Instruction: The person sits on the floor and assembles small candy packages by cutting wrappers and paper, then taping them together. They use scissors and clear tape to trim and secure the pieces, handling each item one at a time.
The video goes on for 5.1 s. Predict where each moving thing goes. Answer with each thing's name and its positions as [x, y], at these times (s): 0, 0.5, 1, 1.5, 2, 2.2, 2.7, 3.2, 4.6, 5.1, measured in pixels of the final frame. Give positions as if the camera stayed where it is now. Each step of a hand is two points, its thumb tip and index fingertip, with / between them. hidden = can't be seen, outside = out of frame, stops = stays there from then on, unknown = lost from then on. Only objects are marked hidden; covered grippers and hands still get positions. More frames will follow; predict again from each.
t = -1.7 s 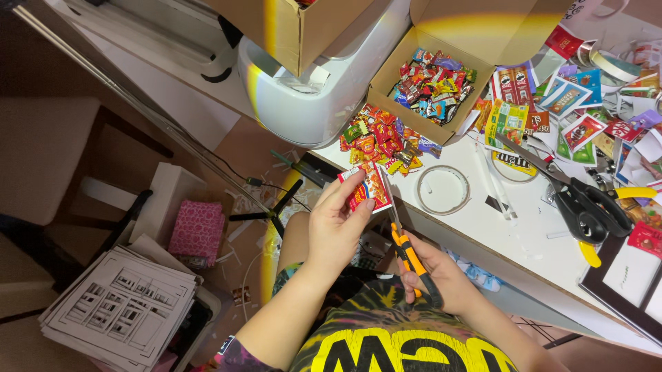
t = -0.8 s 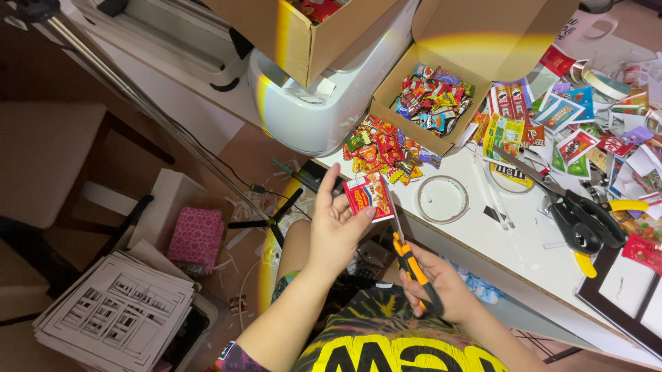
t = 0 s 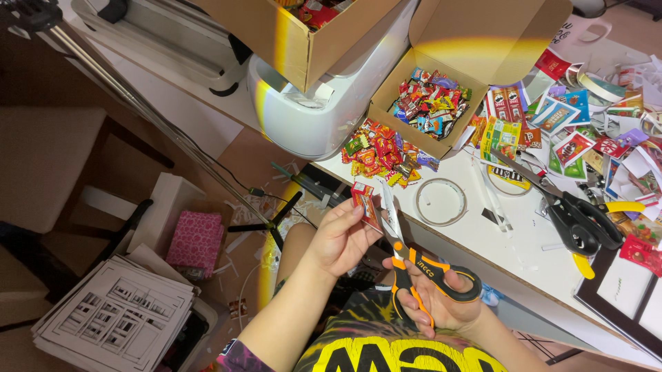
orange and black scissors: [402, 251] [425, 246] [429, 229] [456, 211] [473, 197] stops
red snack wrapper with white back: [366, 206] [342, 192] [364, 205] [344, 193] [347, 185] [340, 214] [366, 204] [388, 231] [400, 248] [398, 242]
short white tape strip: hidden hidden [373, 225] [384, 213] stops
left hand: [363, 210]/[377, 197] [337, 194]/[342, 178] [357, 210]/[371, 212] [349, 199]/[351, 195] [393, 250]/[361, 186] [403, 256]/[357, 210] [367, 219]/[342, 191] [369, 221]/[376, 204] [390, 236]/[397, 233] [386, 233]/[396, 230]
right hand: [447, 273]/[384, 262] [461, 285]/[414, 248] [446, 269]/[440, 217] [467, 253]/[470, 203] [461, 238]/[454, 236] [411, 254]/[400, 263] [429, 235]/[423, 228] [405, 235]/[429, 210] [402, 233]/[402, 233] [404, 235]/[401, 237]

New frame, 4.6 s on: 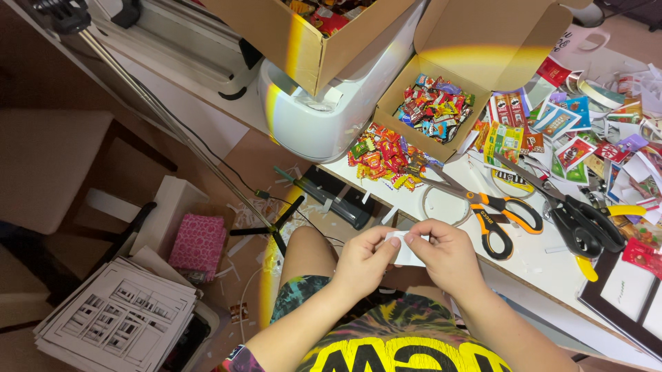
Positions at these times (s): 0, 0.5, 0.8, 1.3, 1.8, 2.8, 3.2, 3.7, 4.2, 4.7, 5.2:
red snack wrapper with white back: [405, 249] [403, 243] [404, 244] [404, 250] [393, 262] [370, 245] [375, 250] [382, 259] stops
short white tape strip: [389, 215] [389, 215] [389, 215] [389, 215] [389, 215] [394, 217] [392, 237] stops
left hand: [395, 237]/[402, 235] [392, 234]/[401, 231] [393, 237]/[402, 235] [395, 239]/[400, 243] [384, 235]/[387, 252] [366, 236]/[374, 227] [372, 234]/[379, 234] [382, 238]/[390, 240] [385, 239]/[393, 241] stops
right hand: [408, 235]/[407, 235] [409, 237]/[407, 238] [409, 236]/[408, 238] [397, 244]/[414, 215] [410, 249]/[406, 234] [396, 219]/[393, 219] [397, 245]/[395, 249] stops

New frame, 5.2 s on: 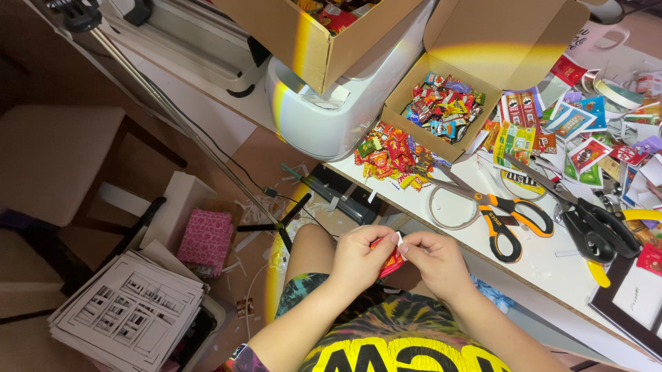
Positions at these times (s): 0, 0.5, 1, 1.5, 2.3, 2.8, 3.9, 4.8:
red snack wrapper with white back: [391, 258] [393, 250] [392, 248] [392, 248] [389, 257] [393, 254] [387, 257] [334, 220]
left hand: [394, 235]/[398, 236] [391, 231]/[397, 233] [388, 228]/[392, 232] [388, 229]/[393, 232] [402, 247]/[399, 235] [395, 239]/[388, 209] [392, 263]/[401, 244] [344, 219]/[339, 217]
right hand: [400, 246]/[396, 250] [406, 242]/[402, 249] [409, 241]/[404, 247] [409, 243]/[405, 248] [405, 252]/[402, 257] [406, 249]/[418, 218] [417, 257]/[407, 262] [363, 205]/[363, 192]

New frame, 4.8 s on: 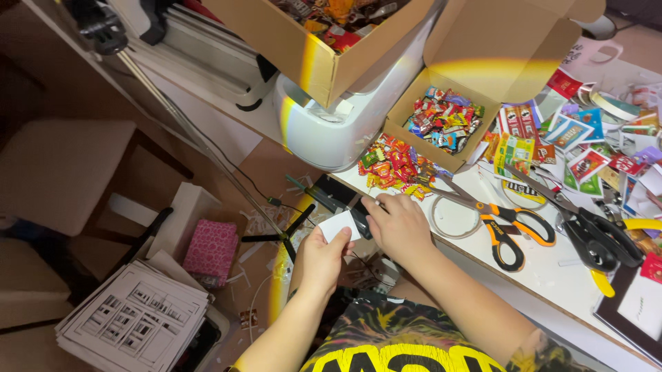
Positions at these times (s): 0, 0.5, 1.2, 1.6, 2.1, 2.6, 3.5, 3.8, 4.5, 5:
orange and black scissors: [487, 210] [487, 210] [486, 207] [488, 208] [488, 207] [503, 205] [402, 256] stops
red snack wrapper with white back: [339, 228] [342, 225] [373, 217] [383, 218] [385, 216] [387, 206] [357, 195] [361, 200] stops
left hand: [349, 227]/[344, 226] [352, 224]/[347, 223] [386, 217]/[380, 215] [390, 221]/[386, 217] [393, 219]/[389, 214] [395, 209]/[388, 202] [366, 196]/[361, 184] [369, 201]/[364, 188] [370, 203]/[366, 191] [372, 204]/[368, 191]
right hand: [368, 214]/[367, 201] [375, 213]/[377, 198] [491, 228]/[485, 211] [500, 250]/[490, 214] [495, 247]/[507, 213] [496, 246]/[520, 203] [405, 292]/[397, 250] stops

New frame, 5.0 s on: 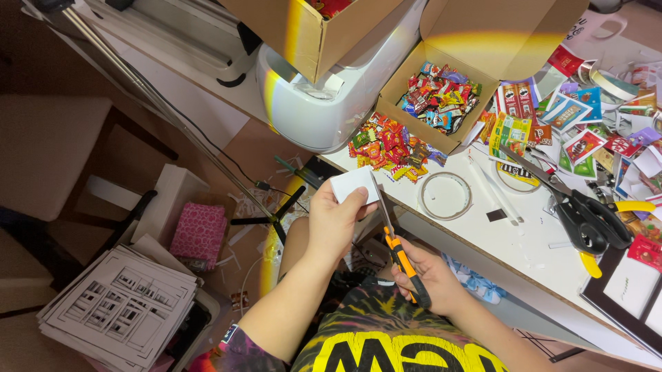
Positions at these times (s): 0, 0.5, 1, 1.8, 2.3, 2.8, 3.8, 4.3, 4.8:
orange and black scissors: [393, 241] [397, 244] [399, 242] [409, 249] [424, 248] [425, 242] stops
red snack wrapper with white back: [355, 187] [362, 191] [369, 193] [361, 202] [343, 194] [356, 196] stops
left hand: [364, 189]/[360, 176] [371, 193]/[367, 181] [378, 197]/[374, 185] [369, 204]/[378, 186] [351, 195]/[363, 182] [362, 196]/[371, 192] stops
right hand: [395, 278]/[392, 236] [399, 279]/[392, 238] [399, 276]/[395, 233] [458, 275]/[387, 260] [480, 276]/[398, 255] [462, 261]/[412, 249] [452, 263]/[409, 248] stops

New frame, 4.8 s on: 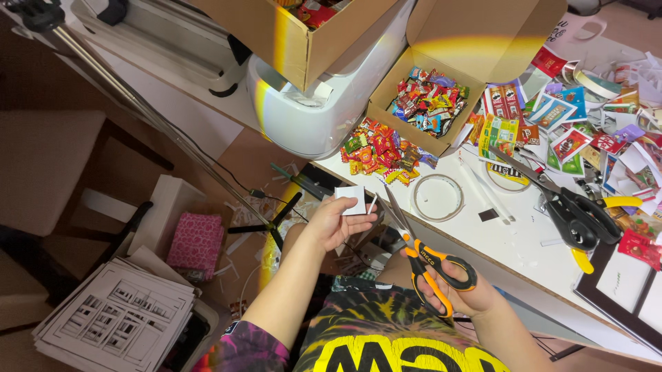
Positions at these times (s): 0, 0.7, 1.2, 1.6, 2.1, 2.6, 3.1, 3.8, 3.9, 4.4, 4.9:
orange and black scissors: [412, 244] [458, 220] [425, 242] [422, 241] [425, 238] [504, 205] [506, 196] stops
red snack wrapper with white back: [351, 200] [350, 199] [352, 199] [351, 199] [340, 205] [351, 204] [384, 220] [396, 226] [398, 229] [400, 245] [405, 244]
small black rectangular piece: [487, 214] [487, 214] [487, 214] [487, 214] [487, 214] [487, 214] [487, 214] [454, 226] [449, 230] [405, 244] [412, 240]
left hand: [356, 200]/[363, 197] [358, 200]/[360, 193] [359, 199]/[362, 193] [358, 200]/[358, 194] [347, 206]/[347, 204] [355, 212]/[353, 205] [374, 220]/[371, 193] [379, 221]/[384, 205] [381, 222]/[388, 208] [388, 237]/[392, 215] [402, 244]/[406, 240]
right hand: [444, 264]/[405, 252] [450, 254]/[455, 213] [435, 272]/[421, 236] [432, 266]/[418, 237] [428, 267]/[427, 239] [513, 238]/[514, 204] [516, 230]/[516, 197] [452, 236]/[455, 229] [445, 232]/[444, 230] [408, 250]/[405, 242] [416, 242]/[427, 230]

